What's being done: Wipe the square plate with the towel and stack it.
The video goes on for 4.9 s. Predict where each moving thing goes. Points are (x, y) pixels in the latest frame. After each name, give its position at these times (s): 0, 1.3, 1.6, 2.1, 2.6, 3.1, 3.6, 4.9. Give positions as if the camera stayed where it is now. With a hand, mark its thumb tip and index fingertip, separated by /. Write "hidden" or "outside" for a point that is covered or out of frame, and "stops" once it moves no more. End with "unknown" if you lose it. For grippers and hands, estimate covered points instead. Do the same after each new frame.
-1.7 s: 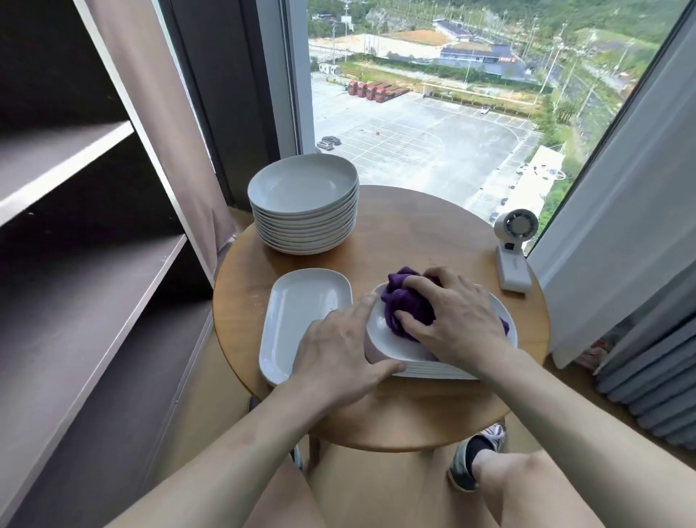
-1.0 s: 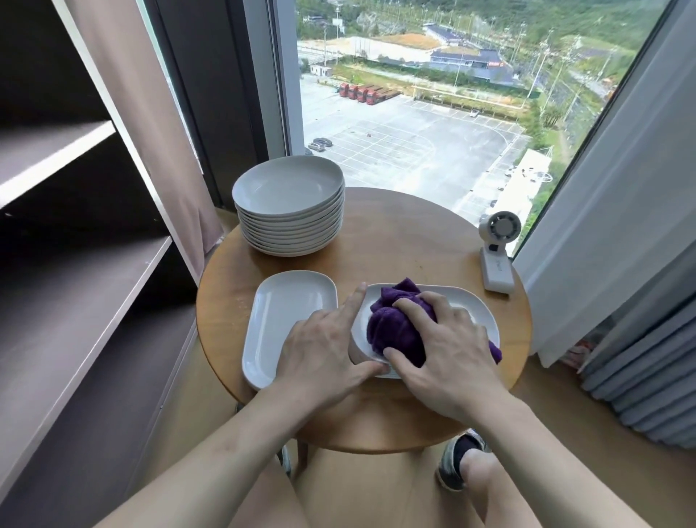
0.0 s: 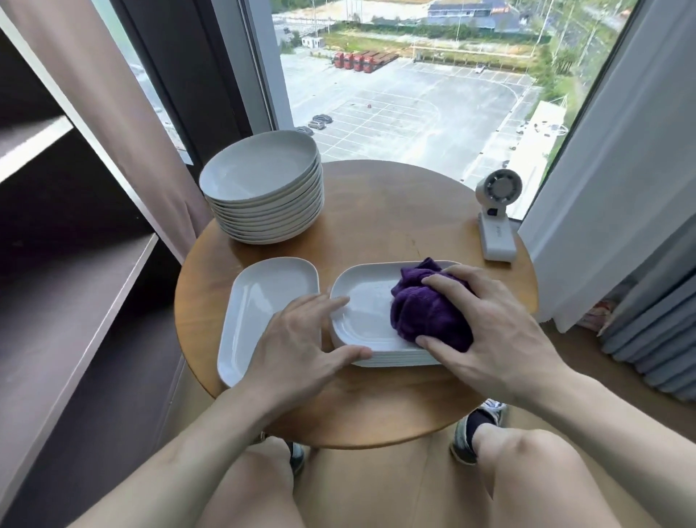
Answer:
purple towel: (428, 308) (441, 293) (470, 274) (506, 261) (517, 253) (502, 259) (440, 284) (437, 291)
white rounded rectangular plate: (402, 306) (399, 294) (405, 303) (415, 292) (402, 287) (390, 302) (402, 303) (396, 302)
left hand: (370, 348)/(346, 293) (333, 309)/(325, 296) (349, 311)/(348, 311) (354, 306)/(338, 300) (343, 291)/(337, 289) (341, 296)/(334, 290) (357, 320)/(348, 271) (356, 321)/(354, 286)
right hand: (421, 341)/(425, 279) (431, 313)/(449, 264) (453, 282)/(478, 246) (505, 247)/(513, 242) (512, 241)/(520, 242) (497, 250)/(510, 240) (424, 306)/(447, 255) (420, 309)/(440, 262)

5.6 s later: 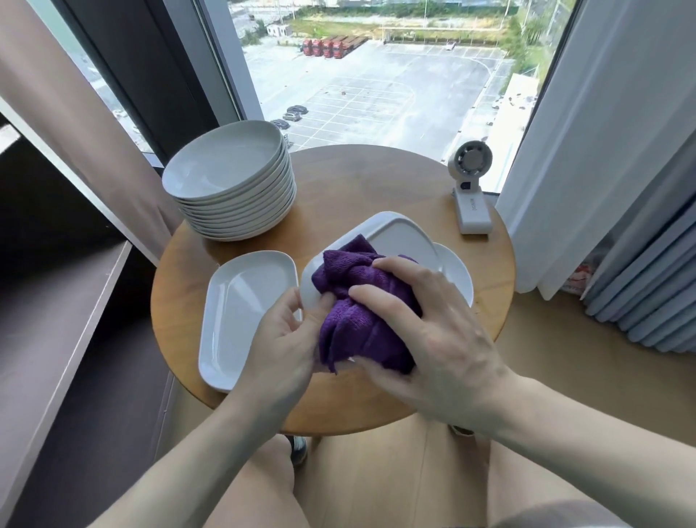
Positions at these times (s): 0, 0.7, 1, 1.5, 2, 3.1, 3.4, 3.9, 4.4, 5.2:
purple towel: (361, 308) (430, 259) (412, 273) (392, 287) (425, 261) (428, 261) (417, 266) (416, 275) stops
white rounded rectangular plate: (372, 278) (356, 288) (351, 290) (353, 288) (356, 290) (350, 284) (340, 282) (287, 263) (240, 241) (249, 302)
left hand: (331, 291)/(344, 291) (332, 307)/(315, 290) (330, 308)/(316, 290) (330, 308)/(316, 290) (332, 307)/(319, 292) (323, 301)/(313, 284) (309, 297)/(301, 279) (247, 282)/(234, 267) (224, 268)/(208, 258) (291, 355)/(290, 329)
right hand: (358, 348)/(359, 288) (414, 280)/(431, 231) (398, 299)/(412, 249) (386, 322)/(387, 265) (409, 281)/(427, 236) (411, 283)/(427, 234) (404, 293)/(417, 242) (406, 301)/(415, 249) (407, 297)/(415, 245) (404, 303)/(410, 249)

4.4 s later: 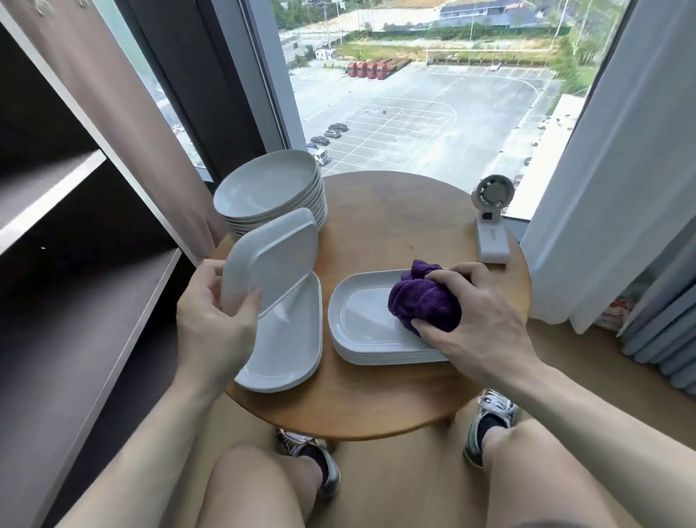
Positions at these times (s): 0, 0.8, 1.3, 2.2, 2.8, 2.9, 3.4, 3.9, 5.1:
purple towel: (423, 300) (421, 303) (420, 301) (453, 282) (362, 296) (350, 297) (386, 314) (408, 285) (417, 285)
white rounded rectangular plate: (272, 261) (275, 314) (274, 319) stops
left hand: (257, 285)/(244, 276) (307, 365)/(308, 342) (357, 363)/(353, 325) (357, 361)/(344, 323) (359, 353)/(328, 286) (346, 346)/(328, 286) (357, 344)/(329, 291) stops
right hand: (414, 322)/(425, 275) (410, 327)/(420, 278) (409, 321)/(421, 277) (437, 306)/(457, 263) (351, 325)/(352, 290) (332, 330)/(335, 300) (383, 346)/(383, 307) (381, 302)/(403, 279) (396, 307)/(418, 272)

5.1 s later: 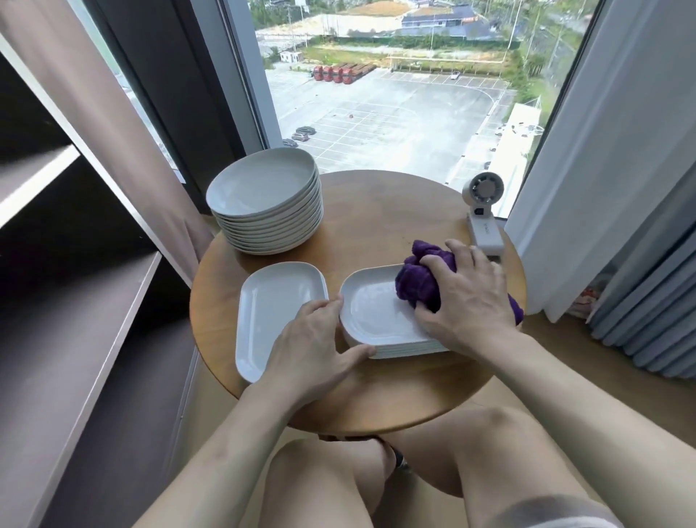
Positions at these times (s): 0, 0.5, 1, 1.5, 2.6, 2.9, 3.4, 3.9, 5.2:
purple towel: (427, 278) (365, 286) (382, 303) (416, 276) (430, 287) (407, 288) (431, 308) (427, 302) (492, 254)
white rounded rectangular plate: (410, 304) (410, 304) (410, 304) (410, 304) (410, 304) (410, 304) (410, 304) (410, 304) (393, 284)
left hand: (373, 343)/(338, 286) (362, 342)/(349, 309) (373, 339)/(343, 289) (371, 341)/(336, 286) (370, 339)/(347, 290) (368, 341)/(344, 291) (368, 339)/(345, 289) (366, 338)/(346, 289) (353, 287)/(333, 285)
right hand: (409, 299)/(425, 265) (345, 308)/(357, 280) (372, 330)/(378, 296) (394, 293)/(413, 269) (423, 312)/(425, 274) (387, 308)/(407, 277) (431, 347)/(426, 284) (425, 335)/(421, 281) (476, 263)/(500, 233)

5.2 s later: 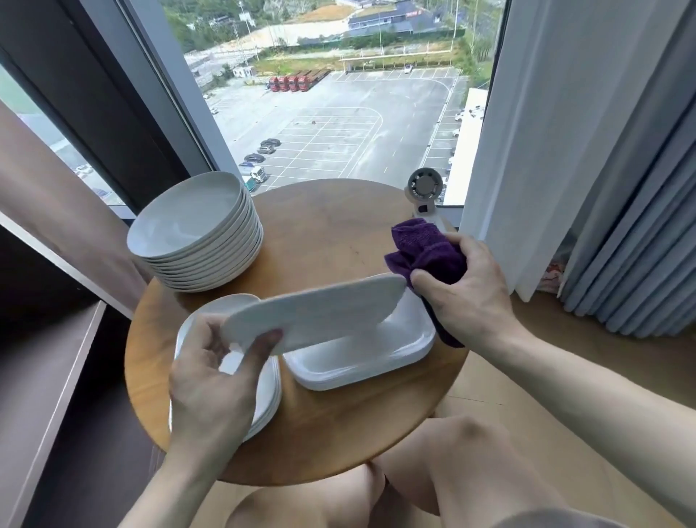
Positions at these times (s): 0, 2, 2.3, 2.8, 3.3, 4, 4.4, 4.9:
purple towel: (427, 259) (311, 362) (338, 300) (392, 286) (325, 358) (345, 327) (410, 281) (331, 333)
white rounded rectangular plate: (315, 315) hidden (345, 312) (330, 309) (327, 313) (300, 308) (327, 329) (335, 325)
right hand: (413, 271)/(432, 235) (326, 411)/(297, 352) (336, 343)/(324, 276) (381, 312)/(384, 269) (330, 405)/(311, 343) (350, 365)/(334, 315) (385, 278)/(400, 248) (335, 382)/(313, 319)

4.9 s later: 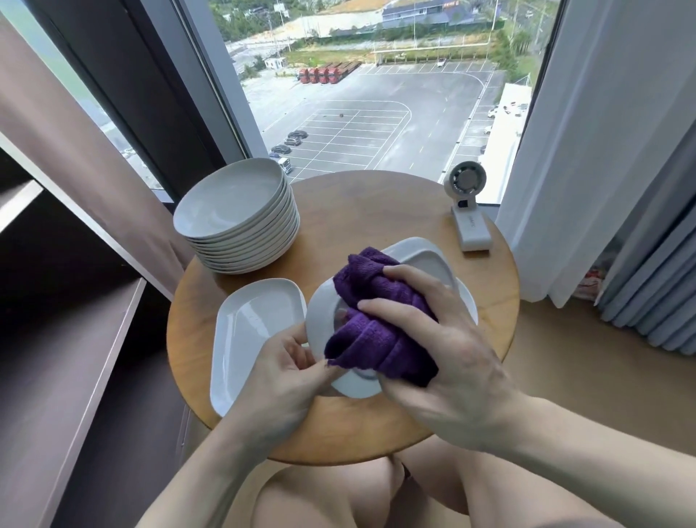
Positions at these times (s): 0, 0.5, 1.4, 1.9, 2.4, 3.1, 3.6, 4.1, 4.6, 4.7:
purple towel: (380, 317) (446, 275) (422, 305) (411, 298) (373, 343) (423, 292) (382, 340) (432, 287) (420, 300) (419, 300)
white rounded rectangular plate: (382, 310) (376, 309) (331, 275) (369, 313) (389, 301) (369, 310) (363, 297) (365, 301) (369, 274) (350, 276)
left hand: (358, 351)/(362, 322) (353, 349)/(353, 316) (308, 318)/(315, 289) (343, 337)/(357, 320) (335, 332)/(367, 322) (345, 345)/(356, 327) (350, 341)/(353, 323) (342, 340)/(349, 318) (332, 346)/(353, 318) (317, 356)/(341, 324)
right hand: (381, 366)/(363, 302) (427, 280)/(433, 245) (406, 308)/(405, 286) (399, 327)/(395, 282) (378, 391)/(357, 329) (414, 315)/(412, 270) (379, 389)/(365, 325) (422, 313)/(424, 266) (416, 329)/(418, 282) (417, 330)/(417, 284)

